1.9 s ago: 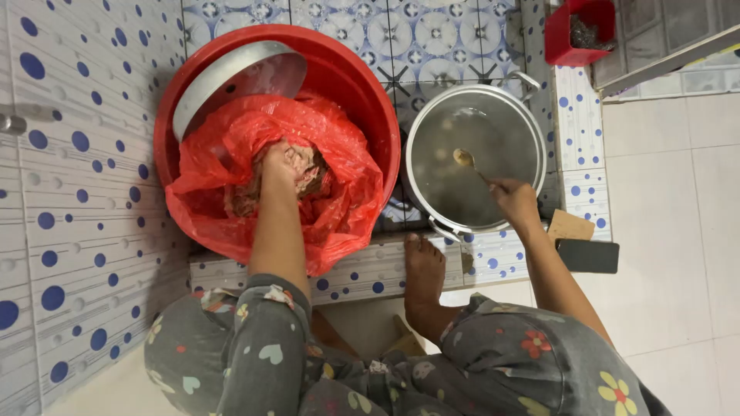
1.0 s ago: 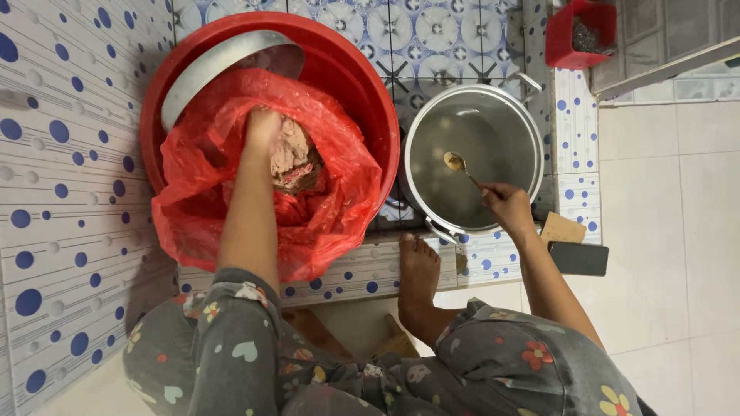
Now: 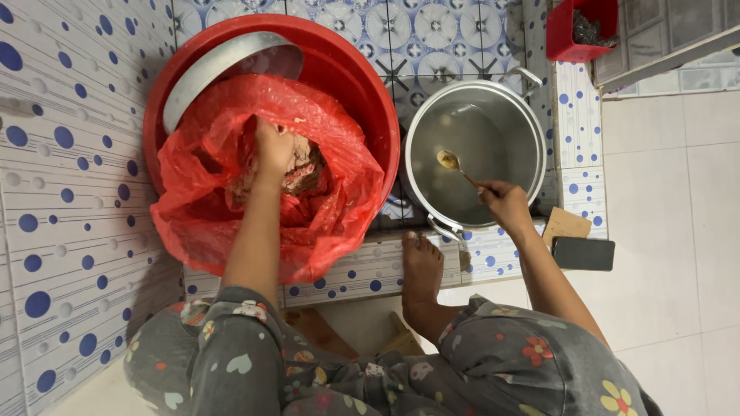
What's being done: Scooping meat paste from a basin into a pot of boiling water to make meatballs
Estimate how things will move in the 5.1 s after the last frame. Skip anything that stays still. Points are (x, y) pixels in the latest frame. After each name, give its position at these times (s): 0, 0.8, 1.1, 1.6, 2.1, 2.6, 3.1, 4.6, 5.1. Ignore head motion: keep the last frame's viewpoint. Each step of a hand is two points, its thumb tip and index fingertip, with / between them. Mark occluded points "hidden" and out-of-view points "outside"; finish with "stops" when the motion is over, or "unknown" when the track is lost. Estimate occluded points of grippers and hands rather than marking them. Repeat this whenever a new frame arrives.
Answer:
gold spoon: (458, 169) (460, 169) (463, 175) (446, 183) (452, 175) (455, 172) (456, 164) stops
pale pink meat paste: (291, 158) (272, 159) (287, 157) (286, 167) (279, 160) (263, 158) (275, 156) (296, 159) (291, 144)
pale meatball: hidden hidden hidden hidden hidden hidden (239, 123) (275, 133) (287, 129)
left hand: (297, 135)/(281, 111) (312, 165)/(307, 161) (308, 179)/(306, 165) (275, 150)/(275, 155) (265, 140)/(262, 132) (261, 139)/(235, 133) (277, 117)/(253, 108) (311, 130)/(298, 134) (324, 126)/(306, 117)
right hand: (480, 189)/(475, 184) (483, 191)/(477, 184) (484, 192)/(480, 187) (464, 193)/(457, 190) (472, 190)/(465, 185) (477, 190)/(469, 184) (479, 182)/(473, 176) stops

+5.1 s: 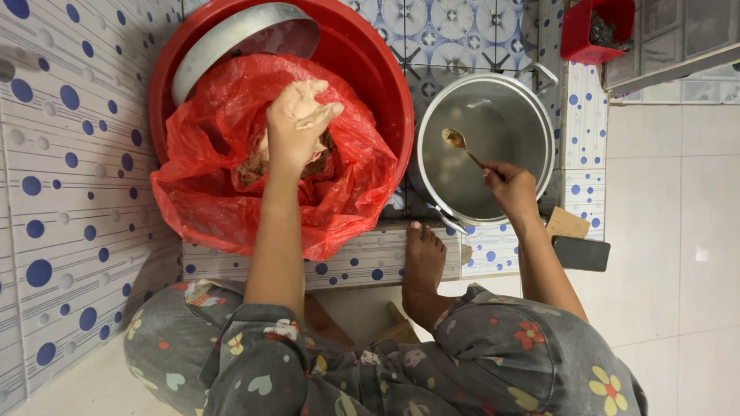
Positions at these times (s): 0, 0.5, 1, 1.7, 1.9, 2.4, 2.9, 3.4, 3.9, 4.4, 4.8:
gold spoon: (466, 149) (458, 127) (385, 116) (397, 159) (452, 151) (473, 152) (480, 149) (470, 142) (459, 141) stops
pale pink meat paste: (305, 121) (309, 131) (285, 148) (285, 148) (285, 148) (283, 142) (283, 136) (319, 141) (314, 141) (327, 147) (327, 150)
pale meatball: (303, 105) (323, 117) (342, 128) (376, 143) (438, 134) hidden hidden hidden hidden hidden hidden
left hand: (341, 104)/(324, 95) (340, 99)/(338, 118) (377, 140)/(359, 140) (346, 148)/(345, 147) (319, 138)/(317, 141) (309, 160)/(305, 143) (313, 163)/(314, 152) (308, 112)/(308, 129) (320, 111)/(302, 114) (341, 123)/(329, 121) (348, 122)/(324, 118)
right hand: (487, 173)/(482, 167) (483, 160)/(479, 151) (427, 154)/(418, 143) (430, 183)/(421, 176) (475, 172)/(471, 165) (487, 172)/(484, 166) (496, 174)/(492, 167) (485, 168)/(482, 162) stops

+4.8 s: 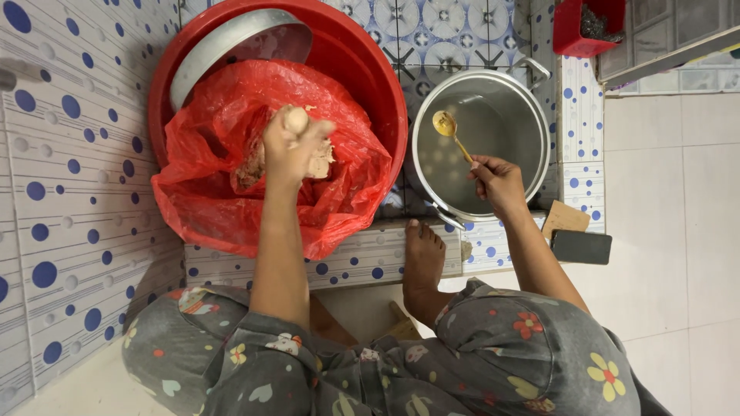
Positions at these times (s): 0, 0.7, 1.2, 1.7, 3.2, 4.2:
gold spoon: (454, 138) (455, 139) (455, 140) (457, 140) (388, 155) (470, 152)
pale pink meat paste: (312, 153) (305, 143) (307, 146) (305, 139) (275, 149) (280, 141)
pale meatball: (296, 119) (295, 120) (294, 121) (299, 109) (368, 140) hidden
left hand: (335, 125)/(311, 122) (310, 113)/(304, 124) (323, 108)/(309, 128) (329, 110)/(311, 107) (337, 149)/(336, 152) (315, 167)/(301, 132)
right hand: (473, 164)/(472, 158) (473, 166)/(471, 160) (473, 166)/(472, 159) (476, 166)/(473, 160) (422, 176)/(414, 168) (487, 172)/(483, 167)

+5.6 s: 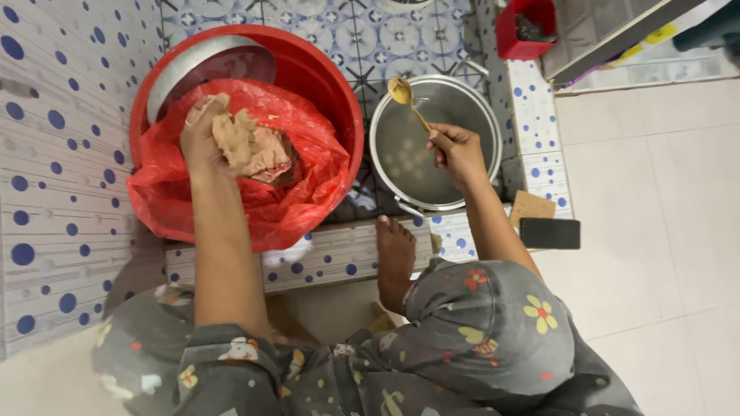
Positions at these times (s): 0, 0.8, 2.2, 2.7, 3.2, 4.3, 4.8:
gold spoon: (413, 107) (402, 114) (362, 114) (298, 102) (266, 125) (409, 140) (396, 131)
pale pink meat paste: (239, 141) (246, 131) (236, 134) (243, 134) (258, 158) (250, 154) (251, 145)
pale meatball: hidden (222, 107) (229, 117) (242, 121) (252, 126) hidden hidden
left hand: (227, 98)/(217, 104) (257, 114)/(244, 111) (264, 115)/(244, 121) (282, 124)/(261, 118) (282, 142)/(278, 132) (252, 169)/(247, 175) (257, 123)/(263, 134)
right hand: (431, 133)/(428, 127) (420, 140)/(420, 134) (382, 140)/(381, 132) (328, 133)/(319, 123) (297, 149)/(286, 140) (425, 157)/(422, 154) (414, 153)/(413, 148)

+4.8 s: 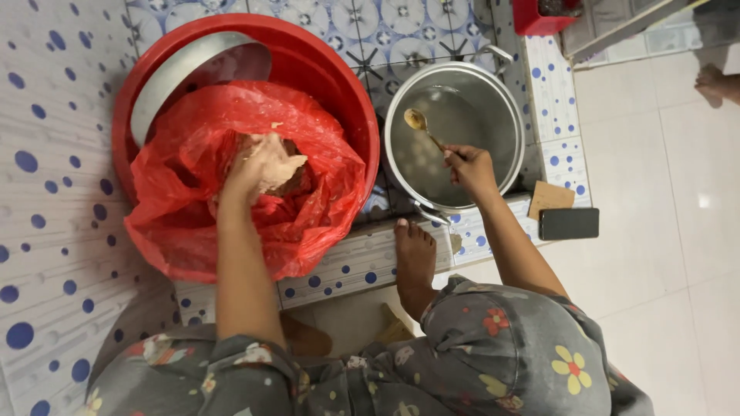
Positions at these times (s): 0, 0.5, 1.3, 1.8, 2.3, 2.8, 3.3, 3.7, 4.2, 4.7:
gold spoon: (427, 131) (421, 131) (420, 130) (420, 131) (418, 131) (411, 126) (304, 139) (303, 161) (410, 131) (440, 132)
pale pink meat paste: (274, 164) (282, 170) (285, 173) (289, 171) (281, 168) (273, 165) (288, 178) (251, 173) (267, 161) (274, 165)
pale meatball: hidden (255, 152) (261, 146) (266, 147) (264, 146) (269, 148) (273, 150) (285, 156) (394, 117) hidden
left hand: (278, 137)/(281, 144) (284, 137)/(274, 156) (304, 143)/(284, 151) (305, 148)/(277, 144) (304, 140)/(285, 131) (279, 130)/(284, 148) (300, 147)/(282, 150) (304, 166)/(296, 157) (304, 156)/(299, 158) (298, 148)/(293, 155)
right hand: (447, 155)/(445, 148) (444, 155)/(441, 149) (442, 153)/(441, 148) (442, 154)/(440, 147) (441, 155)/(440, 148) (434, 152)/(431, 145) (352, 170)/(338, 158) (342, 184)/(328, 177) (434, 155)/(430, 148) (453, 157)/(450, 151)

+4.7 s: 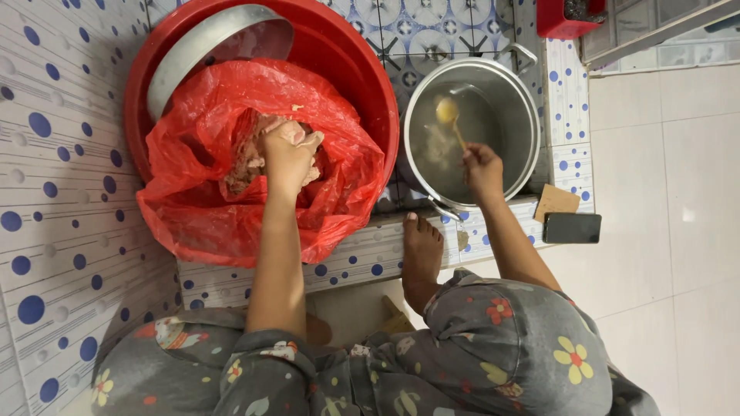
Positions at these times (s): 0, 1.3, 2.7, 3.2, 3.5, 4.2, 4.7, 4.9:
gold spoon: (456, 126) (371, 152) (376, 142) (375, 141) (376, 140) (323, 130) (359, 149) (431, 130)
pale pink meat paste: (287, 147) (281, 148) (303, 157) (302, 155) (300, 163) (306, 166) (267, 145) (269, 144)
pale meatball: hidden (262, 128) (283, 129) (289, 127) (286, 124) (292, 134) (338, 136) (416, 113)
left hand: (312, 130)/(307, 138) (291, 134)/(276, 122) (325, 131)/(306, 138) (330, 125)/(312, 121) (320, 119)/(306, 130) (334, 137)/(321, 133) (314, 145)/(309, 143) (309, 134)/(303, 137)
right hand: (466, 152)/(463, 146) (400, 174)/(390, 165) (408, 167)/(396, 159) (407, 167)/(396, 159) (407, 166)/(395, 159) (372, 164)/(355, 148) (394, 167)/(384, 159) (452, 155)/(444, 144)

